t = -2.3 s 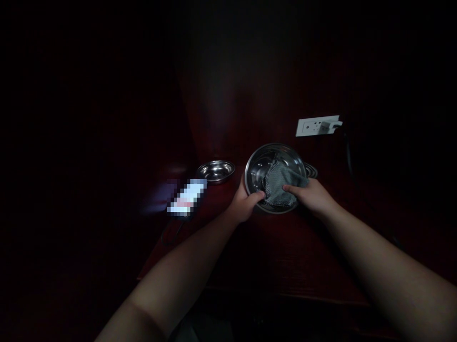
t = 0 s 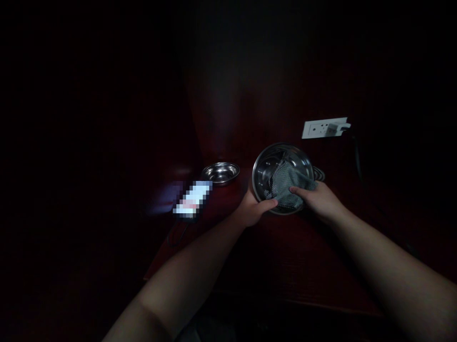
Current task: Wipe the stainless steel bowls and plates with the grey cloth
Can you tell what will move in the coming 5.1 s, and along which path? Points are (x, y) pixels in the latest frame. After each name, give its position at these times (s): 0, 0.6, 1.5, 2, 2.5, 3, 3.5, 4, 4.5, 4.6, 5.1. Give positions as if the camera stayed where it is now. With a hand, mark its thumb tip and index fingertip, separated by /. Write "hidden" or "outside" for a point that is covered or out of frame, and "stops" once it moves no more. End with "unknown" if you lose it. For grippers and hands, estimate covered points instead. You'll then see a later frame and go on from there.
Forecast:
stainless steel bowl: (283, 179) (283, 179) (284, 185) (285, 181) (281, 186) (279, 189) (282, 193) stops
grey cloth: (290, 184) (290, 184) (290, 188) (291, 185) (288, 189) (286, 191) stops
left hand: (278, 202)/(265, 173) (276, 202)/(264, 174) (274, 207)/(266, 176) (278, 206)/(270, 175) (272, 204)/(269, 180) (269, 196)/(267, 179) (271, 199)/(272, 184) (269, 193)/(271, 184) (275, 201)/(275, 183) stops

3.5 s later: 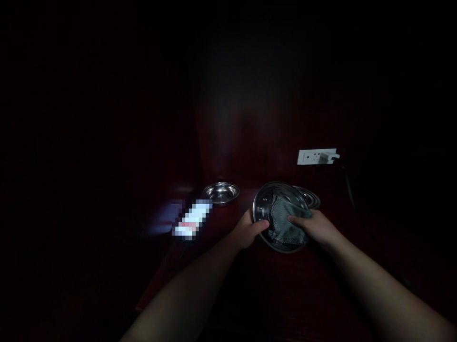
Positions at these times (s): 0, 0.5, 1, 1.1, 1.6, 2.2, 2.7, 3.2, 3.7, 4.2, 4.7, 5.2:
stainless steel bowl: (281, 218) (282, 216) (281, 213) (283, 214) (282, 214) (280, 221) (282, 236) (282, 236) (279, 213) (277, 211) (277, 211) (281, 220)
grey cloth: (287, 219) (289, 217) (287, 216) (289, 217) (287, 217) (286, 223) (286, 235) (286, 233) (286, 217) (283, 215) (282, 215) (285, 222)
left hand: (270, 224)/(271, 208) (268, 218)/(270, 209) (274, 227)/(274, 207) (277, 230)/(275, 206) (274, 229)/(273, 204) (265, 225)/(268, 214) (259, 224)/(266, 229) (255, 213)/(267, 224) (270, 228)/(269, 215) (266, 220)/(262, 204) (267, 219)/(263, 202) (266, 221)/(267, 207)
right hand: (289, 217)/(289, 214) (290, 215)/(290, 213) (286, 213)/(291, 206) (286, 214)/(291, 206) (285, 214)/(292, 206) (290, 222)/(289, 215) (291, 232)/(287, 222) (290, 228)/(287, 222) (291, 215)/(291, 211) (286, 220)/(287, 209) (287, 219)/(288, 209) (291, 218)/(292, 210)

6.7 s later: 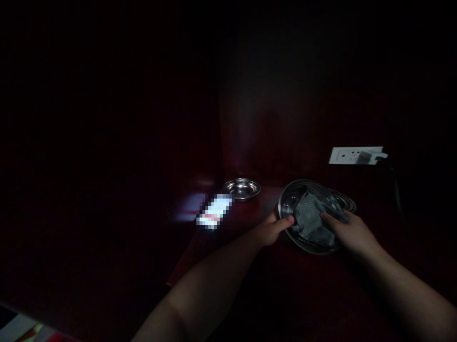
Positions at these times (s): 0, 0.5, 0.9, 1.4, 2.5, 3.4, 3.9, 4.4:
left hand: (294, 219)/(297, 206) (295, 222)/(294, 206) (292, 225)/(293, 209) (290, 221)/(292, 208) stops

